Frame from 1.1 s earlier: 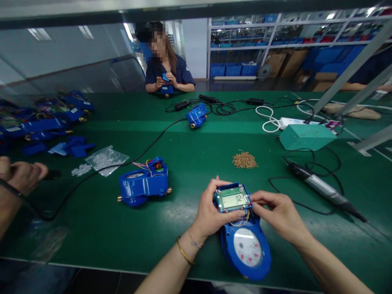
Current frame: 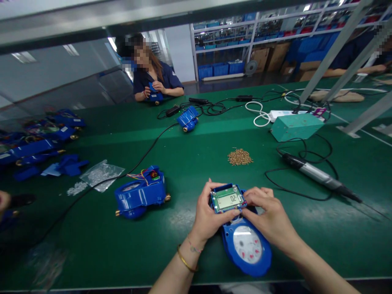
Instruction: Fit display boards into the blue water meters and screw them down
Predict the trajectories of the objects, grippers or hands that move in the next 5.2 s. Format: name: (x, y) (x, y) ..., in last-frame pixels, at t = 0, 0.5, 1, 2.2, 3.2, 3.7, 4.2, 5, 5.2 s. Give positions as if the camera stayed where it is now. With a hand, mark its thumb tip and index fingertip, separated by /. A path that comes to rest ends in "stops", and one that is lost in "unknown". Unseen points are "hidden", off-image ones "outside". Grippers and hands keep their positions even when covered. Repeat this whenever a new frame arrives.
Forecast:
green LCD display board: (227, 199) (225, 196) (227, 199) (226, 198) (237, 209) (239, 213) (239, 207) (243, 207) (243, 208)
left hand: (243, 211)/(226, 188) (240, 209)/(223, 188) (242, 214)/(225, 188) (239, 211)/(225, 187) (244, 223)/(238, 195) (250, 234)/(242, 200) (252, 225)/(240, 193) (258, 227)/(241, 198) (258, 228)/(242, 198)
right hand: (241, 203)/(245, 212) (238, 204)/(238, 207) (240, 201)/(235, 204) (239, 213)/(236, 204) (247, 206)/(242, 210) (248, 210)/(245, 214) (247, 208)/(240, 210) (253, 208)/(245, 206) (257, 210)/(250, 203)

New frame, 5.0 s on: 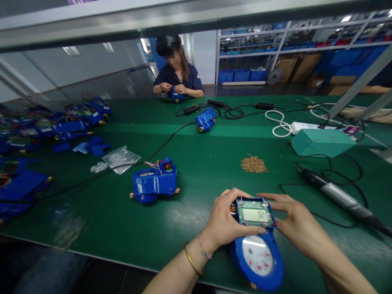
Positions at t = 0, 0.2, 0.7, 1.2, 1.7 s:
left hand: (269, 235)/(255, 203) (270, 236)/(255, 203) (268, 232)/(255, 201) (266, 231)/(252, 199) (251, 232)/(250, 197)
right hand: (264, 216)/(255, 213) (269, 219)/(262, 211) (277, 227)/(275, 221) (274, 222)/(267, 215) (266, 224)/(262, 216)

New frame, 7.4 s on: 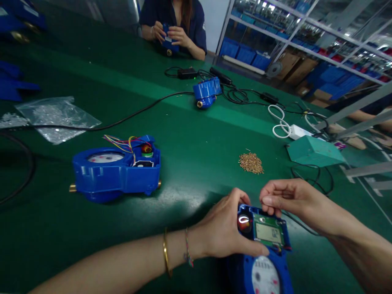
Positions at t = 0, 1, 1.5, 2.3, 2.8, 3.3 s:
blue water meter with white dial: (262, 253) (271, 252) (271, 251) (267, 251) (269, 253) (267, 258)
green LCD display board: (268, 232) (278, 231) (276, 231) (273, 233) (275, 240) (275, 239)
right hand: (261, 200)/(262, 206) (247, 211)/(257, 217) (242, 211)/(257, 217) (248, 211)/(264, 211) (270, 217)/(251, 222) (269, 223)/(245, 223)

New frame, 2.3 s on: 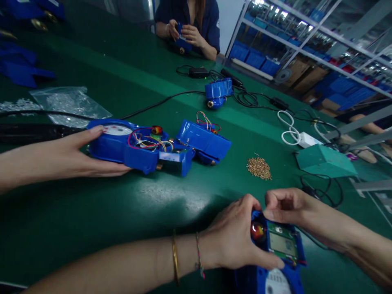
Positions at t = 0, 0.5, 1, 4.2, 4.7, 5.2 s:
blue water meter with white dial: (274, 261) (276, 257) (274, 264) (271, 258) (265, 250) (265, 250)
green LCD display board: (282, 243) (283, 244) (284, 245) (279, 240) (275, 238) (275, 238)
silver and black electric screwdriver: (322, 209) (322, 209) (322, 209) hidden hidden outside
small brass screw: hidden hidden hidden hidden (248, 162) (319, 185)
left hand: (281, 272)/(262, 217) (282, 270)/(264, 217) (286, 273)/(263, 214) (298, 287)/(265, 219) (245, 164)/(247, 167) (278, 181)/(269, 174)
right hand: (263, 217)/(278, 219) (286, 226)/(264, 229) (283, 232)/(257, 230) unknown

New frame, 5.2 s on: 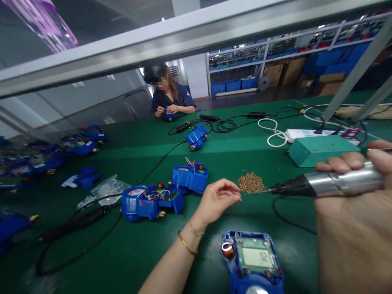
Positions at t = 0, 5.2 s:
blue water meter with white dial: (254, 271) outside
left hand: (243, 197)/(239, 193) outside/(253, 274)

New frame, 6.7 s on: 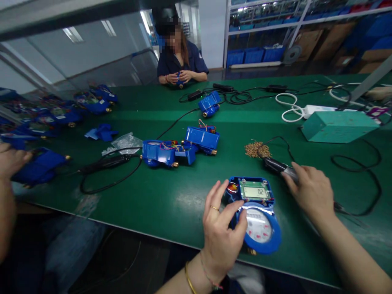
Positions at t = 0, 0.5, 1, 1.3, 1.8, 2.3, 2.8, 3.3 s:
left hand: (238, 209)/(244, 203) (239, 214)/(248, 202) (239, 202)/(245, 206) (238, 203)/(239, 198) (239, 201)/(233, 191) (242, 201)/(231, 192) (243, 204)/(231, 193) (247, 206)/(231, 184)
right hand: (283, 174)/(290, 167) (272, 203)/(275, 184) (266, 206)/(274, 184) (267, 207)/(275, 185) (266, 207)/(273, 183) (267, 208)/(273, 183) (269, 208)/(275, 185) (269, 209)/(275, 186)

